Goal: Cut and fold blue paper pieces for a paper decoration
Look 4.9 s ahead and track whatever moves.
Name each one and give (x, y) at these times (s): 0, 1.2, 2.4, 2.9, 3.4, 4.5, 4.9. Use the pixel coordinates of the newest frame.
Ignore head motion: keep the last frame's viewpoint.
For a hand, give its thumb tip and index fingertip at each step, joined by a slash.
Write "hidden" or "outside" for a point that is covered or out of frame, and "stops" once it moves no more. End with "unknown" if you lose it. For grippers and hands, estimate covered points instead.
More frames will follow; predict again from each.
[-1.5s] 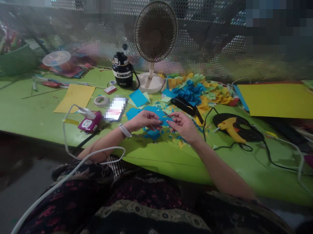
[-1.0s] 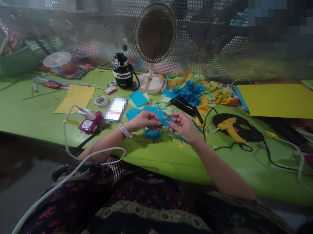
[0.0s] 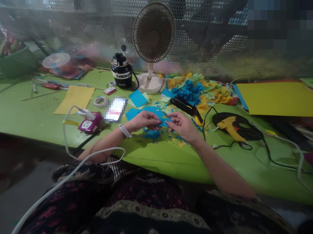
folded blue paper piece: (152, 135) (152, 135) (152, 135) (152, 135) (152, 135) (160, 128) (167, 130)
black stapler: (182, 106) (182, 106) (182, 106) (182, 106) (175, 102) (178, 142) (176, 138)
left hand: (163, 123)/(160, 123) (163, 123)/(159, 123) (159, 118)/(155, 118) (159, 117)/(155, 117) (158, 115)/(154, 115) (160, 130)/(156, 128) (166, 132)/(160, 130)
right hand: (165, 122)/(167, 117) (165, 122)/(166, 117) (180, 114)/(178, 112) (181, 98)/(184, 99) (176, 104)/(180, 99) (181, 142)/(179, 133) (180, 138)/(178, 130)

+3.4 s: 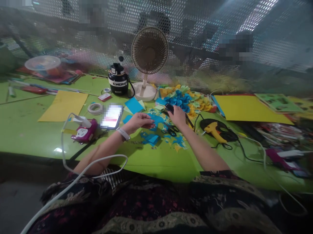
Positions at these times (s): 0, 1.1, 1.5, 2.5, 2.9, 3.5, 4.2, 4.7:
folded blue paper piece: (151, 139) (158, 134) (164, 135) (164, 139) stops
black stapler: (172, 110) (179, 145) (177, 142) (182, 146) (176, 145) stops
left hand: (156, 121)/(152, 121) (157, 135)/(154, 133) (163, 137)/(158, 136) (167, 142)/(162, 140) stops
right hand: (169, 111)/(172, 106) (177, 146)/(174, 138) (175, 143)/(173, 135) (167, 126)/(167, 123) (158, 125)/(159, 123) (158, 125)/(158, 126) stops

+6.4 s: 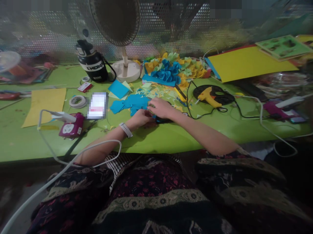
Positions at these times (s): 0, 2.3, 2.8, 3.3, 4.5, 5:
folded blue paper piece: (155, 118) hidden hidden (156, 118) (149, 100) (149, 101)
black stapler: (164, 120) hidden (165, 118) (166, 116) (164, 86) (164, 86)
left hand: (156, 120)/(153, 118) (171, 111)/(173, 105) (155, 118)/(154, 109) (155, 120)/(155, 115) (146, 103)/(145, 99) (146, 101)/(143, 97)

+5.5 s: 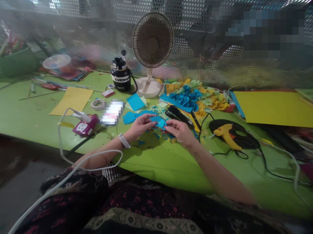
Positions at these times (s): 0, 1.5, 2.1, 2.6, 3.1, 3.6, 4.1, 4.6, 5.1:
folded blue paper piece: (160, 123) (159, 124) (159, 124) (160, 126) (160, 128) (160, 128) (160, 129) (158, 130) (157, 129)
left hand: (158, 122)/(156, 117) (158, 124)/(156, 119) (158, 124)/(156, 119) (159, 127)/(158, 121) (160, 128)/(160, 121) (159, 129)/(160, 121) (160, 137)/(162, 123) stops
right hand: (162, 128)/(163, 126) (162, 129)/(162, 127) (162, 129)/(162, 127) (162, 130)/(162, 122) (162, 133)/(159, 125) (160, 133)/(160, 128) (161, 133)/(158, 127) (162, 134)/(159, 129) (159, 130)/(161, 134)

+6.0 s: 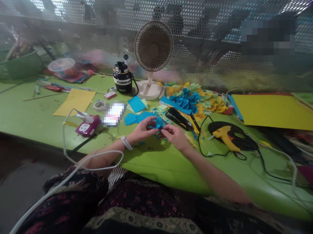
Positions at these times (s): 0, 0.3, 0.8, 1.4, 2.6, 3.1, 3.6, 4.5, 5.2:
left hand: (159, 131)/(159, 119) (157, 129)/(161, 118) (157, 131)/(162, 120) (157, 127)/(160, 118) (158, 127)/(158, 117) (158, 126)/(158, 116) (156, 128)/(159, 125) (154, 120)/(156, 115) (155, 124)/(159, 119)
right hand: (159, 131)/(161, 132) (156, 133)/(159, 134) (164, 127)/(167, 131) (163, 129)/(166, 129) (164, 130)/(158, 125) (164, 129)/(162, 122) (164, 129)/(162, 129) (166, 124)/(167, 125) (166, 126)/(165, 127)

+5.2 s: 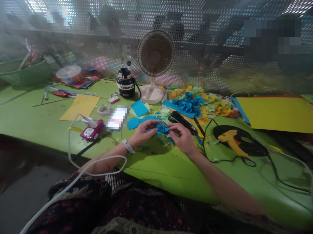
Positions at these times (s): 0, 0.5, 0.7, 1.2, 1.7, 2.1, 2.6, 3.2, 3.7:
left hand: (158, 129)/(162, 123) (158, 133)/(165, 128) (159, 129)/(163, 125) (160, 130)/(162, 126) (161, 131)/(164, 127) (157, 133)/(164, 129) (157, 133)/(163, 130) (159, 135)/(162, 132) (159, 136)/(162, 132)
right hand: (169, 131)/(169, 131) (169, 133)/(168, 131) (174, 127)/(173, 125) (172, 127)/(172, 125) (171, 130)/(171, 128) (169, 134)/(164, 130) (170, 134)/(162, 130) (168, 135)/(163, 133) (166, 134)/(161, 133)

